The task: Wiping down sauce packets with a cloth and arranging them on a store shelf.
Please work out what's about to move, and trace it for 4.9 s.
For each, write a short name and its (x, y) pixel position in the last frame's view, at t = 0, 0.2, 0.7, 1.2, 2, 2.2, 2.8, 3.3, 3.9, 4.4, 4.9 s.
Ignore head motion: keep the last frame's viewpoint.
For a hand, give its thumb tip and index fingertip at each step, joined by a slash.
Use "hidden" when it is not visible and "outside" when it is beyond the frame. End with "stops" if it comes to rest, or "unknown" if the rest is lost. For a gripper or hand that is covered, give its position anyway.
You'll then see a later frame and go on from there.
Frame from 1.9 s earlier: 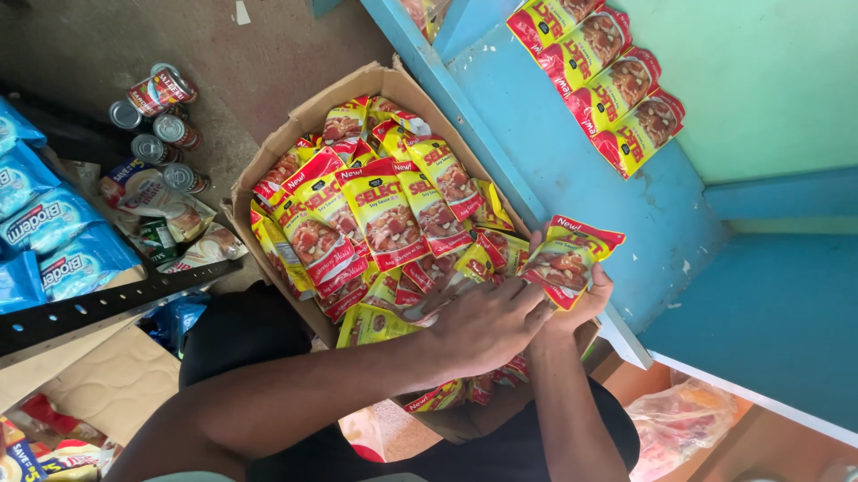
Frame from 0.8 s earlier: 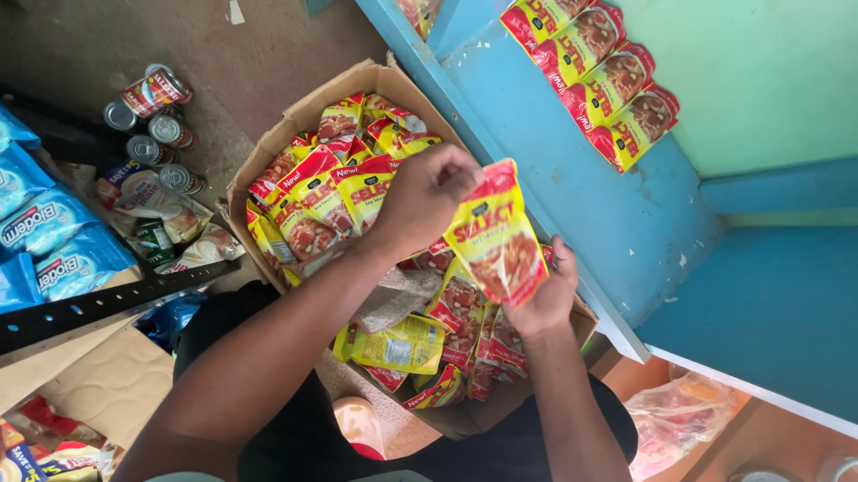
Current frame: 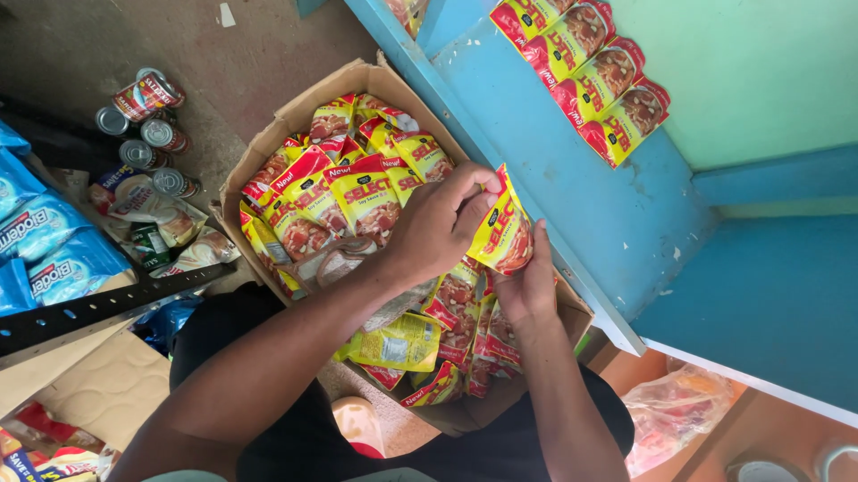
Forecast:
yellow and red soy sauce packet: (503, 228) (486, 246) (520, 224) (628, 182) (621, 140) (624, 140) (626, 137) (630, 138) (617, 146) stops
brown and beige striped cloth: (369, 278) (369, 278) (369, 278) (369, 278) (369, 278) (369, 278) (369, 278) (369, 278) (369, 278) (369, 278) (366, 243)
left hand: (492, 195)/(490, 181) (493, 204)/(499, 195) (496, 207)/(500, 200) (594, 203)/(597, 199) (606, 209)/(609, 195) (604, 220)/(621, 181) (610, 231)/(617, 181) (615, 219)/(623, 182) (475, 166)/(480, 154) (431, 223)/(434, 210) (425, 260)/(422, 258)
right hand: (542, 223)/(507, 213) (518, 227)/(477, 224) (581, 214)/(550, 208) (656, 165)/(662, 157) (643, 156)/(666, 136) (632, 163)/(663, 139) (629, 160)/(656, 132) (639, 159)/(658, 132) (627, 179)/(624, 167) (483, 237)/(490, 197) (463, 266)/(461, 224)

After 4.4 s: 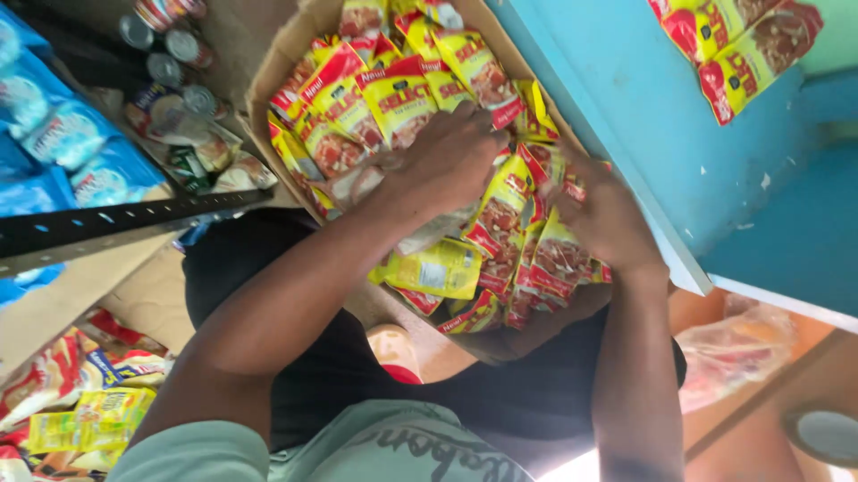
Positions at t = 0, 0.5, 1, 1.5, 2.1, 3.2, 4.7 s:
brown and beige striped cloth: (389, 201) (385, 196) (531, 157) (563, 152) (546, 135) (494, 76) (520, 99)
left hand: (482, 161)/(487, 146) (470, 205)/(467, 202) (527, 117)/(538, 121) (549, 129)/(551, 129) (552, 128)/(552, 120) (497, 28)/(482, 16) (513, 25)/(503, 17)
right hand: (546, 182)/(559, 131) (516, 215)/(518, 165) (565, 201)/(552, 161) (618, 165)/(620, 130) (536, 181)/(558, 136) (553, 184)/(558, 168) unknown

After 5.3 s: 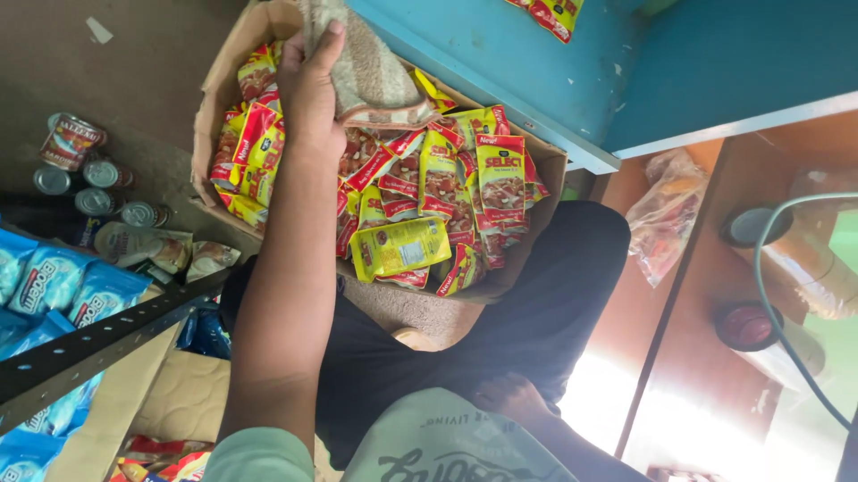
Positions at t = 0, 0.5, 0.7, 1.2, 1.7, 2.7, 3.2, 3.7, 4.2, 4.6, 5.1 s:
yellow and red soy sauce packet: hidden hidden hidden hidden hidden hidden (442, 105) (461, 43) (407, 84) (413, 89) (430, 105)
brown and beige striped cloth: (369, 70) (368, 71) (368, 76) (356, 61) (342, 53) (361, 54) (327, 52) (382, 63) (385, 2) (393, 3) (420, 16)
left hand: (336, 26)/(328, 25) (337, 29)/(324, 28) (337, 31)/(324, 28) (338, 28)/(322, 26) (297, 17)/(294, 15) (324, 15)/(317, 15) (289, 14)/(284, 16) (340, 36)/(337, 37) (394, 24)/(385, 10) (400, 29)/(396, 36) (427, 47)/(405, 41)
right hand: (493, 401)/(485, 399) (490, 388)/(482, 387) (481, 386)/(471, 385) (480, 218)/(475, 202) (448, 147)/(434, 132) (399, 158)/(410, 128) (448, 110)/(439, 92) (475, 98)/(491, 77) (428, 141)/(419, 103) (427, 148)/(413, 116) (440, 158)/(418, 104)

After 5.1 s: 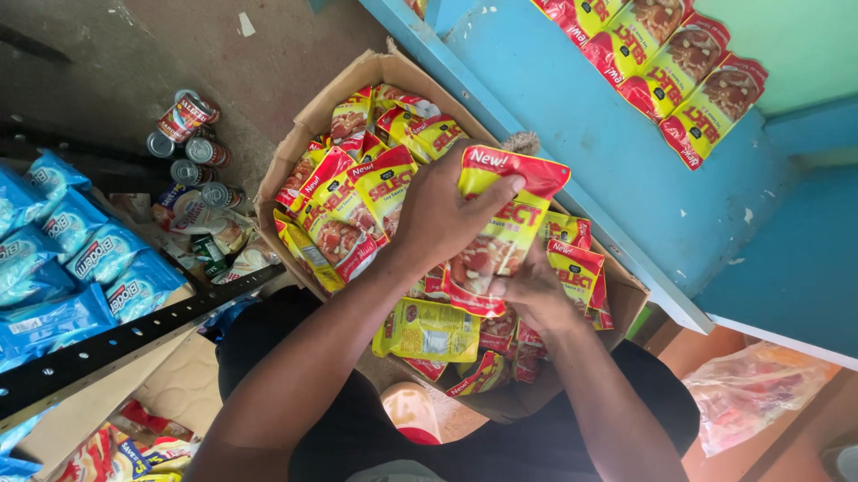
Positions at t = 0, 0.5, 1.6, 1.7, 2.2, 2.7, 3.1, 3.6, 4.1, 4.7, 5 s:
yellow and red soy sauce packet: (499, 230) (533, 218) (518, 221) (515, 224) (528, 202) (531, 206) (515, 201) (553, 203) (549, 201) (540, 210) (540, 208)
brown and beige striped cloth: (520, 143) (438, 140) (512, 150) (517, 158) (541, 209) (555, 249) (519, 227) (481, 183) (517, 235) (504, 211) (514, 229)
left hand: (516, 179)/(496, 159) (457, 139)/(438, 110) (513, 174)/(499, 137) (514, 186)/(506, 155) (533, 238)/(541, 212) (552, 281)/(556, 245) (529, 234)/(528, 203) (486, 162)/(488, 122) (518, 215)/(513, 187) (495, 183)/(495, 162) (511, 211)/(508, 193)
right hand: (489, 290)/(491, 216) (526, 274)/(512, 212) (592, 227)/(512, 186) (582, 225)/(513, 179) (590, 206)/(528, 192) (591, 204)/(517, 194) (563, 210)/(518, 199) (588, 225)/(551, 179) (582, 235)/(545, 186) (562, 237)/(525, 189) (569, 232)/(533, 194)

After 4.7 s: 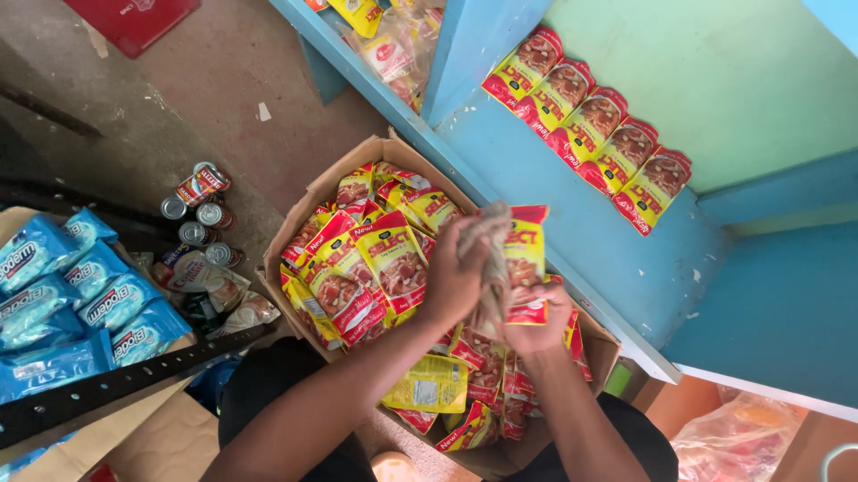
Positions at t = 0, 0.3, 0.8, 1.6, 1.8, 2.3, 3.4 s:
yellow and red soy sauce packet: (520, 264) (520, 263) (528, 258) (533, 265) (525, 271) (547, 261) (531, 265)
brown and beige striped cloth: (489, 265) (498, 281) (476, 262) (506, 256) (489, 252) (499, 265) (510, 261)
left hand: (481, 240)/(480, 224) (495, 265)/(492, 249) (463, 222)/(462, 211) (518, 276)/(506, 225) (495, 245)/(489, 217) (511, 273)/(500, 220) (515, 278)/(507, 235)
right hand: (540, 287)/(506, 247) (546, 284)/(513, 251) (542, 270)/(534, 233) (522, 266)/(522, 250) (516, 267)/(515, 251) (528, 271)/(526, 245) (539, 260)/(512, 248)

